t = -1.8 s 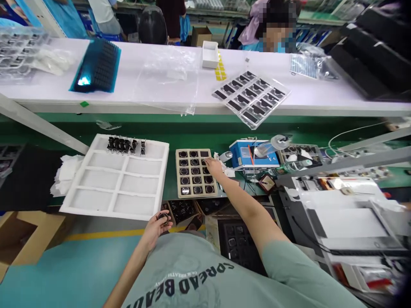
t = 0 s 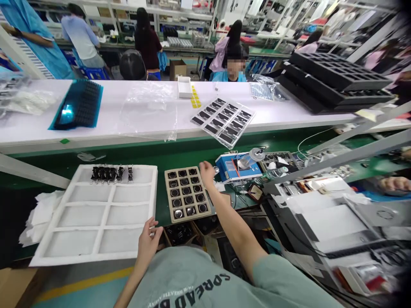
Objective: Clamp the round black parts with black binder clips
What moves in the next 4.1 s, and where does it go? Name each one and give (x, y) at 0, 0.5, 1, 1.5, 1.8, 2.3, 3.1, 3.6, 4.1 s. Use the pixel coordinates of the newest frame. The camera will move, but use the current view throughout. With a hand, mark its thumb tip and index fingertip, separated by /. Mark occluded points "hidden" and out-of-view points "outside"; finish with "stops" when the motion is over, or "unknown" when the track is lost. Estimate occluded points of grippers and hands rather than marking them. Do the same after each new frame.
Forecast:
clear plastic tray with black pads: (223, 121) (248, 141) (191, 195) (188, 195) (189, 191) stops
bunch of black parts with binder clips: (125, 174) (125, 174) (125, 174) (125, 174) (124, 176) (122, 178) (179, 212) (190, 217) (186, 219)
left hand: (160, 226)/(154, 218) (179, 231)/(176, 225) (179, 217)/(176, 210) (172, 209)/(170, 200) (131, 175)/(124, 174) (133, 178)/(130, 179) (181, 218)/(177, 207) (196, 221)/(186, 207) (196, 223)/(190, 217)
right hand: (202, 164)/(202, 163) (249, 186)/(249, 180) (215, 209)/(215, 204) (209, 208)/(211, 204) (208, 230)/(210, 226) (201, 238)/(203, 233) (188, 217)/(188, 222) (195, 236)/(195, 227) (182, 241)/(185, 252)

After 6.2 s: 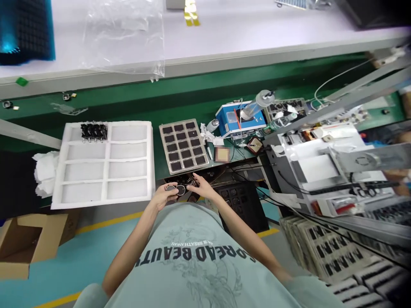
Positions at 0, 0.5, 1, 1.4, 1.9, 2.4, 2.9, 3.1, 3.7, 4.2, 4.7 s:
bunch of black parts with binder clips: (101, 132) (101, 132) (101, 132) (101, 132) (101, 132) (101, 132) (101, 132) (101, 132) (98, 133) (103, 137) (162, 163)
round black part: hidden (226, 180) (239, 178) (193, 165) (181, 174) (176, 170) stops
round black part: hidden (207, 179) (215, 174) (183, 186) (166, 190) (167, 181) (178, 158) (175, 162) (174, 161) (175, 156) (175, 156)
left hand: (180, 191)/(178, 185) (208, 175)/(211, 176) (216, 170)/(216, 171) (181, 180)/(186, 183) (170, 191)/(169, 188) (170, 184)/(167, 177) (168, 184)/(168, 181) (159, 185)/(159, 182) (103, 137)/(100, 136) (108, 136)/(108, 141) (159, 168)/(156, 162)
right hand: (188, 188)/(191, 175) (224, 183)/(226, 177) (241, 180)/(242, 174) (194, 164)/(191, 164) (181, 177)/(179, 176) (174, 172)/(174, 170) (178, 158)/(177, 159) (174, 165)/(172, 165) (172, 162)/(173, 162) (169, 174)/(171, 176) (174, 162)/(173, 169)

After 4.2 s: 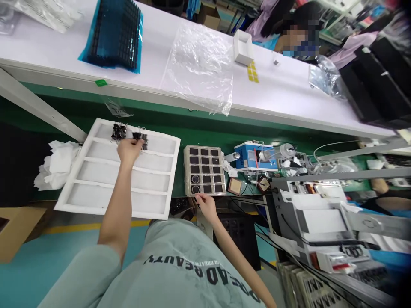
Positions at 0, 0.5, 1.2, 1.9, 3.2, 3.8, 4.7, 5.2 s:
bunch of black parts with binder clips: (140, 139) (205, 186) (213, 203) (215, 192) (226, 215) (236, 213) hidden hidden
round black part: hidden hidden hidden hidden hidden hidden (236, 191) (211, 183)
round black part: hidden hidden hidden hidden hidden hidden (217, 207) (195, 210)
left hand: (145, 141)/(142, 144) (208, 193)/(200, 184) (222, 206)/(209, 197) (224, 196)/(214, 190) (224, 226)/(221, 205) (233, 211)/(234, 208) (219, 201)/(221, 203) (197, 205)/(198, 205)
right hand: (195, 194)/(194, 195) (218, 188)/(209, 193) (222, 218)/(217, 215) (216, 214)/(218, 225) (230, 203)/(225, 206) (240, 211)/(237, 204) (237, 190)/(233, 187) (214, 185)/(212, 183)

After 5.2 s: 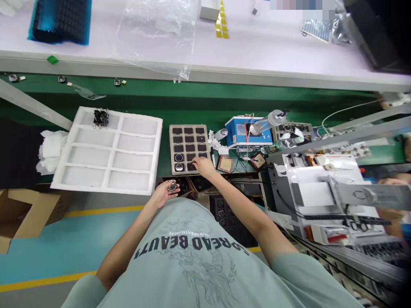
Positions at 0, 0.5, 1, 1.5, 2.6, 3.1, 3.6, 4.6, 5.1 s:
bunch of black parts with binder clips: (101, 118) (101, 118) (101, 118) (101, 118) (101, 118) (99, 117) (131, 150) (178, 173) (176, 165)
round black part: (173, 187) (171, 181) (181, 168) (176, 151) (179, 153) (179, 147) stops
left hand: (174, 181)/(175, 181) (173, 180)/(173, 177) (182, 169)/(179, 167) (150, 179)/(150, 179) (140, 173)/(143, 171) (107, 120)/(100, 119) (144, 154)/(146, 160) (183, 172)/(179, 167) unknown
right hand: (195, 163)/(194, 162) (193, 172)/(190, 170) (183, 170)/(182, 169) (172, 152)/(172, 150) (178, 157)/(180, 152) (182, 165)/(181, 162) (166, 167)/(163, 171) (181, 183)/(183, 179) unknown

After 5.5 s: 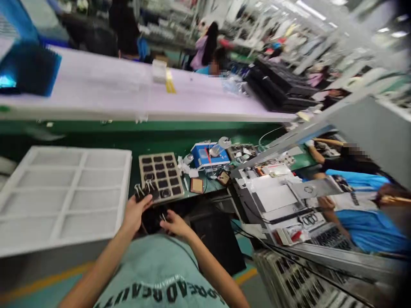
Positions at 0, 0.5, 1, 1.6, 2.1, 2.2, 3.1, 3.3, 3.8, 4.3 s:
bunch of black parts with binder clips: (146, 191) (163, 211) (168, 219) (181, 216) hidden hidden hidden hidden hidden hidden
round black part: hidden hidden hidden hidden (217, 206) (219, 208) (156, 172) (152, 174) stops
round black part: hidden hidden hidden hidden (198, 206) (197, 205) (130, 224) (122, 224) (125, 204) (151, 167)
left hand: (157, 195)/(151, 191) (167, 218)/(164, 206) (173, 229)/(173, 212) (176, 217)/(175, 214) (197, 201)/(199, 201) (198, 201)/(200, 201) (135, 222)/(134, 219) (127, 220)/(127, 217) (126, 205)/(124, 204) (117, 213)/(119, 213)

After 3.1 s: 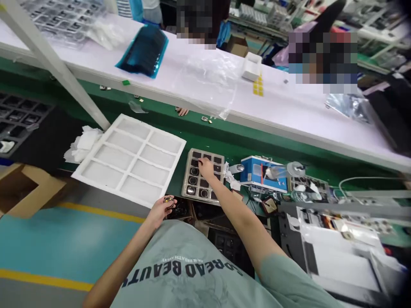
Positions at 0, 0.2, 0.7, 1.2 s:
round black part: (169, 200) (163, 197) (170, 182) (197, 156)
left hand: (174, 201)/(173, 198) (167, 195)/(167, 193) (171, 183)/(168, 181) (163, 186)/(163, 186)
right hand: (200, 162)/(197, 160) (197, 166)/(195, 164) (187, 173)/(187, 169) (200, 156)/(199, 157)

